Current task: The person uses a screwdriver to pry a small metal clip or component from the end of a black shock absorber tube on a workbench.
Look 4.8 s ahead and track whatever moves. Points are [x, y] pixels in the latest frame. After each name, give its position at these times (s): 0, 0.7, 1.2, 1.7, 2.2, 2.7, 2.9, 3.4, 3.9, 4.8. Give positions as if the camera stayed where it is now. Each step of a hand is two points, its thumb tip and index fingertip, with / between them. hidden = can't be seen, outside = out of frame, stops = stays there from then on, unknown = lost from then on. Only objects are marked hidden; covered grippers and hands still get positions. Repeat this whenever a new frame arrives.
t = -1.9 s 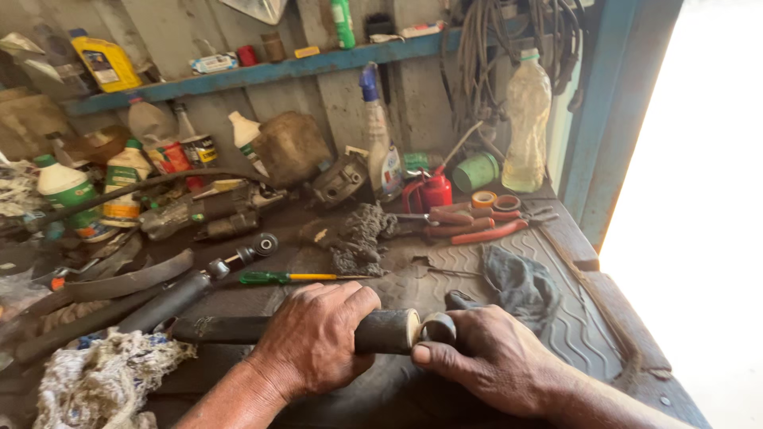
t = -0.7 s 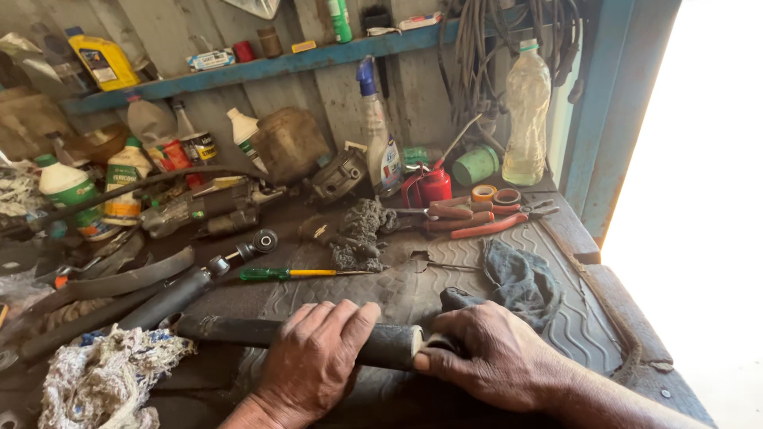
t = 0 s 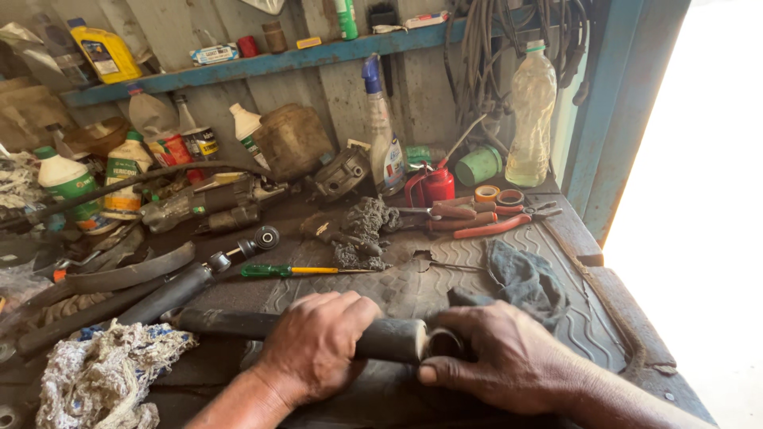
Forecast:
black shock absorber with empty ring end: [312, 331] [300, 320] [294, 322] [283, 324] [285, 324] [282, 328] [285, 328] [306, 339] [318, 323] [318, 323]
green-handled screwdriver with yellow shaft: [300, 271] [300, 271] [300, 271] [300, 271] [300, 271] [300, 271] [300, 271] [300, 271] [306, 277] [413, 216]
dark blue-grey rag: [525, 282] [509, 290] [459, 343] [502, 312] [483, 344] [478, 362] [482, 350] [559, 251] stops
left hand: [355, 330]/[366, 320] [400, 335]/[371, 292] [403, 334]/[368, 299] [398, 332]/[368, 302] [399, 332]/[369, 303] [402, 336]/[368, 301] [400, 337]/[363, 306] [379, 321]/[357, 323] [311, 284]/[313, 272] [434, 257]/[435, 240]
right hand: [426, 375]/[431, 341] [509, 277]/[503, 257] [439, 290]/[442, 280] [412, 329]/[411, 289] [392, 354]/[411, 262] [462, 395]/[442, 340] [530, 331]/[515, 307] [463, 288]/[465, 284] [463, 267]/[462, 251] [437, 277]/[443, 265]

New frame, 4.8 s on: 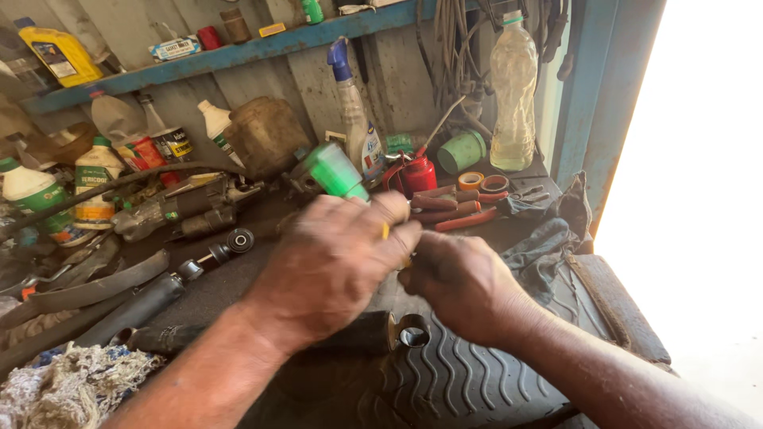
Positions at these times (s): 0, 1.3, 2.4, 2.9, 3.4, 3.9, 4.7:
black shock absorber with empty ring end: [286, 338] [275, 327] [276, 326] [273, 330] stops
green-handled screwdriver with yellow shaft: [372, 217] [518, 319] [519, 321] [507, 278] [511, 279] [512, 287] [511, 288]
left hand: [394, 260]/[396, 242] [350, 280]/[341, 298] [347, 281]/[338, 300] [352, 284]/[343, 297] [351, 286]/[342, 303] [352, 283]/[343, 299] [353, 280]/[339, 302]
right hand: [406, 279]/[413, 264] [422, 319]/[432, 315] [414, 313]/[426, 308] [415, 298]/[420, 295] [411, 309]/[409, 304] [409, 312]/[412, 309] [406, 315]/[408, 309]

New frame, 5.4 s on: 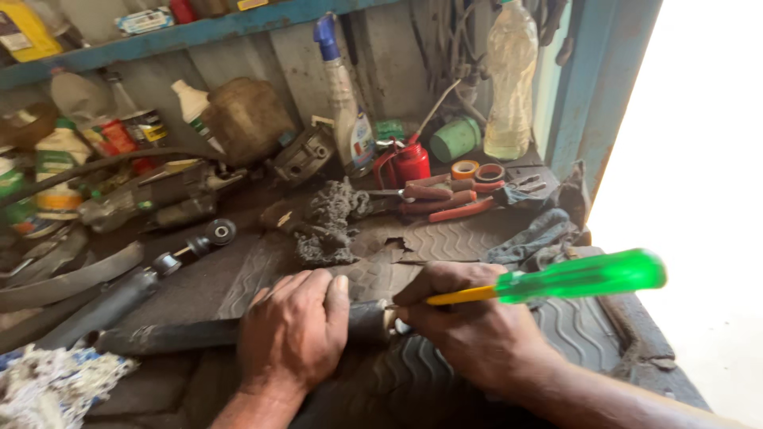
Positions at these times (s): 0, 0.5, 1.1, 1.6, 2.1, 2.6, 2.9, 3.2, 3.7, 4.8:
green-handled screwdriver with yellow shaft: [513, 288] [510, 283] [528, 278] [530, 300] [524, 294] [529, 295] [530, 297] [533, 303] [528, 291] [513, 308]
left hand: [342, 275]/[332, 293] [339, 278]/[327, 300] [339, 275]/[324, 302] [343, 270]/[328, 294] [344, 258]/[322, 294] [341, 256]/[319, 292] [343, 255]/[323, 292] [342, 254]/[325, 292] [344, 257]/[325, 291] [347, 257]/[327, 291]
right hand: [401, 315]/[406, 309] [402, 314]/[410, 311] [405, 305]/[411, 301] [418, 306]/[414, 301] [414, 299]/[410, 293] [417, 299]/[415, 306] [413, 300]/[407, 306] [415, 307]/[404, 299] [415, 315]/[408, 300] [414, 314]/[409, 295]

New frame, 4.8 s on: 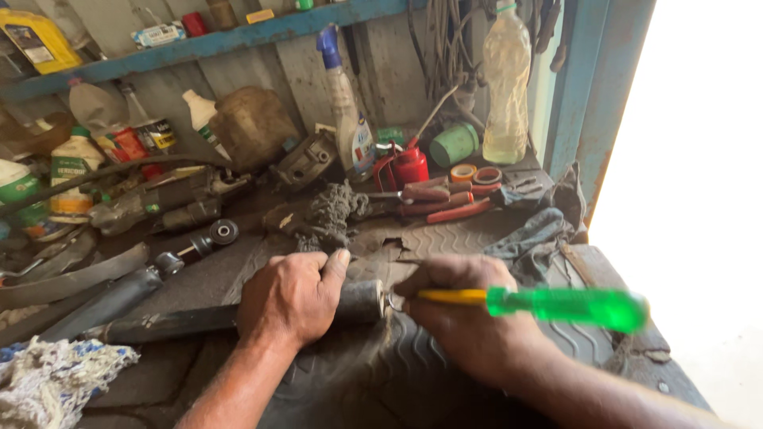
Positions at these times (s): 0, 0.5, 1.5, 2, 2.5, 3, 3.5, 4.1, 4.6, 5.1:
left hand: [347, 255]/[328, 288] [346, 255]/[327, 291] [347, 252]/[317, 288] [360, 264]/[332, 293] [356, 258]/[330, 294] [349, 250]/[325, 286] [340, 244]/[319, 285] stops

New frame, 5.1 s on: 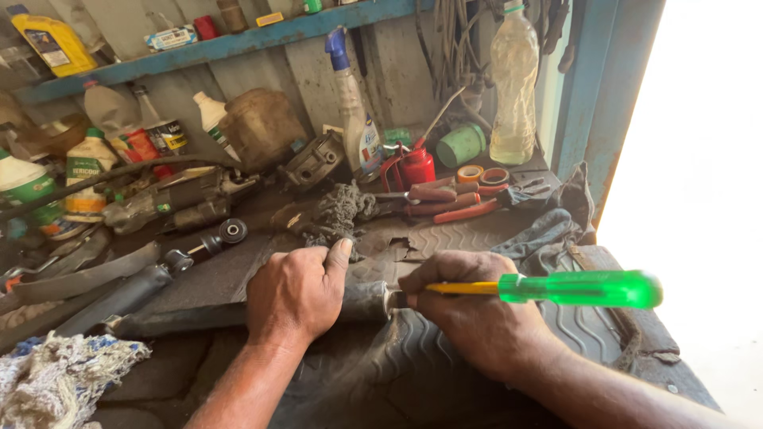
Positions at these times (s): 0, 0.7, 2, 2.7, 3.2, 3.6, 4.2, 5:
left hand: [350, 240]/[330, 275] [351, 241]/[329, 274] [349, 245]/[328, 282] [351, 245]/[329, 282] [353, 243]/[331, 278] [362, 265]/[337, 283] [359, 251]/[340, 280] [355, 245]/[332, 285]

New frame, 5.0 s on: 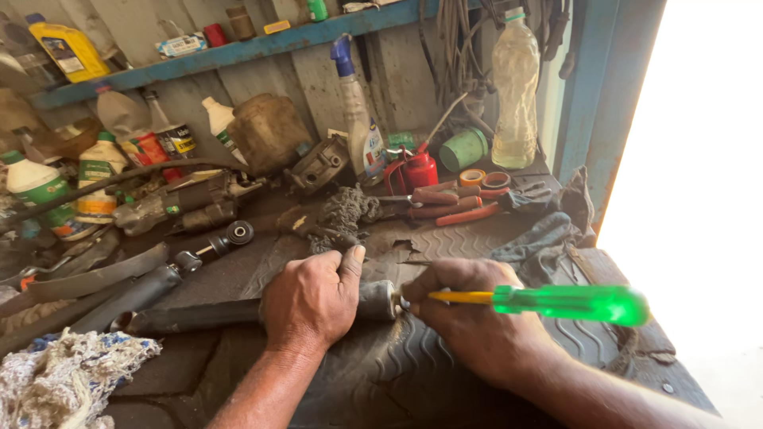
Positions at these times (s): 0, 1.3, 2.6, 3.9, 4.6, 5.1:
green-handled screwdriver with yellow shaft: [508, 299] [515, 288] [508, 311] [443, 367] [435, 362] [433, 340]
left hand: [360, 247]/[338, 286] [361, 248]/[341, 286] [359, 251]/[340, 287] [367, 258]/[342, 286] [371, 264]/[353, 283] [369, 264]/[358, 278]
right hand: [413, 304]/[415, 299] [415, 305]/[416, 296] [412, 305]/[414, 296] [439, 336]/[392, 272] [433, 378]/[420, 329] [451, 345]/[413, 321]

